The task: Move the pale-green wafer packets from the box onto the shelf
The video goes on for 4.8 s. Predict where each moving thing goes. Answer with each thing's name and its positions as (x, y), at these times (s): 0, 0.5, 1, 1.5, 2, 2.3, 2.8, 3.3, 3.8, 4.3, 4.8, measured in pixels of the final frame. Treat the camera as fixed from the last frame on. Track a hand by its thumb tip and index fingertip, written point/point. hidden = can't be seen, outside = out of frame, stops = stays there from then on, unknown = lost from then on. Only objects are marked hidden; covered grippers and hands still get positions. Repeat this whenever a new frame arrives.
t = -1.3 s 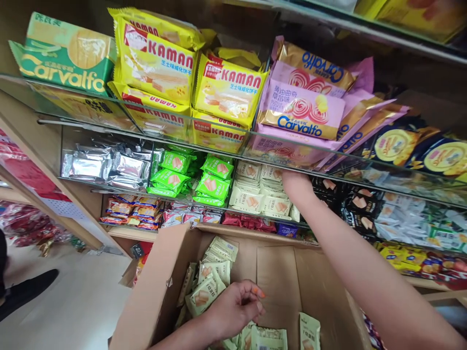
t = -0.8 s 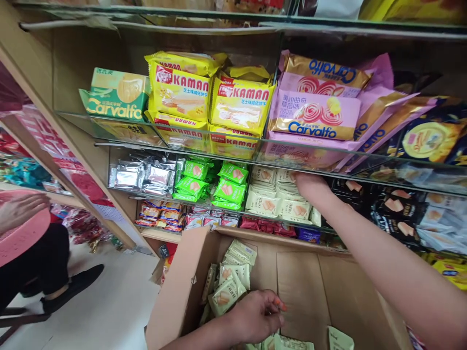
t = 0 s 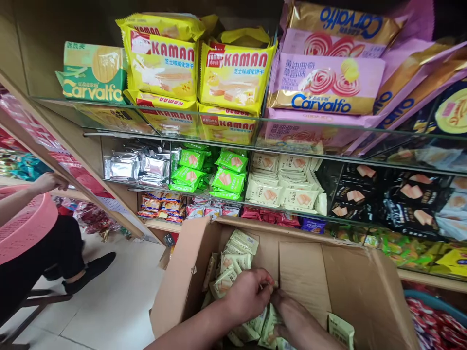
pale-green wafer packet: hidden (288, 294) (297, 263) (282, 268) (294, 253) (291, 245) (294, 211) (265, 163) stops
left hand: (270, 287)/(276, 287) (276, 278)/(275, 253) (277, 273)/(275, 250) (285, 271)/(284, 267) (296, 262)/(299, 258) (292, 258)/(286, 244) (255, 240)/(255, 238) (267, 265)/(262, 266) (274, 277)/(268, 275) (275, 294)/(271, 288) (271, 308)/(275, 305)
right hand: (283, 333)/(268, 306) (289, 296)/(292, 292) (307, 257)/(304, 257) (298, 262)/(300, 268) (305, 234)/(301, 237) (292, 246)/(286, 238) (297, 224)/(293, 212) (270, 164)/(267, 158) (268, 168)/(268, 159) (266, 165)/(268, 157) (264, 167)/(264, 157)

